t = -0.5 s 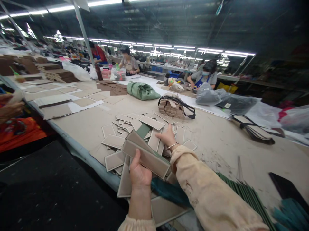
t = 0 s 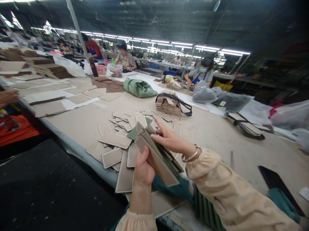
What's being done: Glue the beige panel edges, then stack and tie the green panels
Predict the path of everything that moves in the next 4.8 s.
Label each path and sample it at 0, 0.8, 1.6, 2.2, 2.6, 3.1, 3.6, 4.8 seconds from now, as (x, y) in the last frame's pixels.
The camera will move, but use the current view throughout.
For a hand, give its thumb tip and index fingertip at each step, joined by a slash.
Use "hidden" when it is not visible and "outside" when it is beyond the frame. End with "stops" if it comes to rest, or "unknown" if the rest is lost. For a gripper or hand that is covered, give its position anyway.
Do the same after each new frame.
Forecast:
stack of green and beige panels: (157, 154) (151, 156) (153, 150) (151, 154) (148, 159) (147, 157) (152, 158) (156, 155)
left hand: (146, 145)/(146, 139) (136, 146)/(139, 142) (143, 145)/(146, 139) (131, 148)/(144, 140) (126, 150)/(141, 140) (126, 150)/(142, 140) (131, 148)/(145, 140) (136, 146)/(143, 143)
right hand: (153, 135)/(154, 118) (161, 138)/(165, 130) (149, 140)/(151, 145) (185, 170)/(171, 149) (184, 173)/(177, 164) (185, 151)/(184, 152) (184, 154)/(175, 145) (186, 171)/(180, 164)

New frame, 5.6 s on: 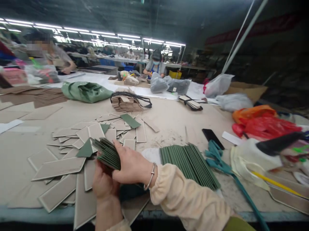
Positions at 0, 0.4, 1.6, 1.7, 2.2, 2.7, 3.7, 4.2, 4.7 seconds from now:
stack of green and beige panels: (108, 155) (130, 153) (126, 150) (140, 149) (205, 156) (212, 160) (209, 162) stops
beige panel with pale edges: hidden hidden hidden (126, 163) (126, 163) (126, 163) (126, 163) (129, 159) (115, 154)
left hand: (96, 159)/(101, 149) (113, 174)/(113, 148) (116, 152)/(125, 143) (128, 150)/(137, 143) (187, 153)/(189, 150) (199, 160)/(193, 155) (157, 156)/(153, 151) (131, 172)/(121, 161) (112, 155)/(106, 156)
right hand: (110, 174)/(112, 138) (131, 169)/(138, 135) (137, 174)/(141, 136) (156, 175)/(155, 143) (219, 168)/(211, 149) (223, 169)/(220, 155) unknown

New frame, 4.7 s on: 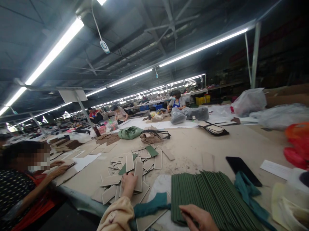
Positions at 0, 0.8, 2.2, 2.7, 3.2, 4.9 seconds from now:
beige panel with pale edges: (139, 175) (145, 170) hidden hidden hidden hidden
left hand: (136, 176)/(134, 177) (145, 168)/(145, 168) unknown
right hand: (186, 216)/(178, 211) (181, 210)/(176, 206) (192, 197)/(191, 191) (190, 198)/(187, 192) stops

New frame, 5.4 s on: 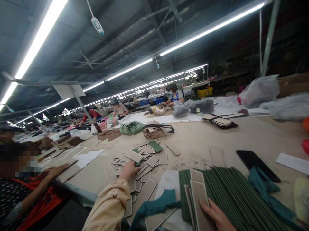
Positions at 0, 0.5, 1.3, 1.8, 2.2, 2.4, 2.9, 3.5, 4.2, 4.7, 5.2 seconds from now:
stack of beige-faced green panels: (199, 202) (202, 201) (205, 212) (204, 217) (204, 217) (204, 222) (197, 230) outside outside outside outside
wide teal fabric strip: (157, 205) (157, 205) (157, 205) (157, 205) (157, 205) (157, 205) (157, 205) (157, 205) (162, 211) (162, 216) (164, 219)
left hand: (139, 168)/(135, 165) (134, 160)/(134, 163) outside/(185, 226) (130, 187)/(120, 187) (128, 185)/(127, 190) (122, 199)/(123, 203) outside/(182, 228) (182, 216)/(183, 224) (156, 212)/(155, 217) (163, 228)/(156, 206) (142, 208)/(138, 195)
right hand: (201, 199)/(193, 193) (204, 196)/(198, 189) (204, 196)/(201, 192) (202, 199)/(199, 192) (201, 199)/(198, 194) (199, 202)/(196, 195) (196, 205)/(193, 200) (194, 211)/(194, 198) (208, 203)/(204, 189) (203, 205)/(199, 192) (202, 209)/(197, 194)

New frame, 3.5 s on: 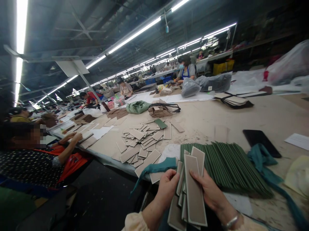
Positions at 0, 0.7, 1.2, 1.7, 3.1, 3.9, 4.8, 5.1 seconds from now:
stack of beige-faced green panels: (191, 189) (202, 185) (200, 187) (200, 188) (195, 177) (198, 204) outside outside
wide teal fabric strip: (158, 167) (163, 170) (163, 174) stops
left hand: (179, 173)/(180, 178) (158, 170)/(157, 174) (163, 181)/(159, 167) (147, 168)/(144, 159) (143, 150)/(141, 148) (132, 160)/(131, 164) unknown
right hand: (190, 170)/(191, 163) (202, 166)/(201, 157) (198, 167)/(197, 159) (196, 169)/(195, 160) (193, 170)/(190, 168) (198, 195)/(188, 192) outside outside

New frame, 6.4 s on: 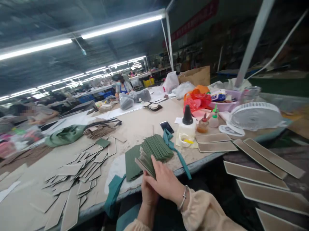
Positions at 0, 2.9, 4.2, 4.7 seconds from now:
stack of beige-faced green panels: (147, 164) (147, 143) (154, 151) (158, 153)
long teal fabric strip: (171, 142) (171, 142) (162, 116) (162, 118)
left hand: (145, 170)/(155, 164) (151, 141)/(153, 139) (149, 142)/(153, 143) (152, 143)/(154, 144)
right hand: (149, 179)/(153, 156) (149, 151)/(149, 137) (166, 109)/(167, 108) (164, 143)/(155, 137)

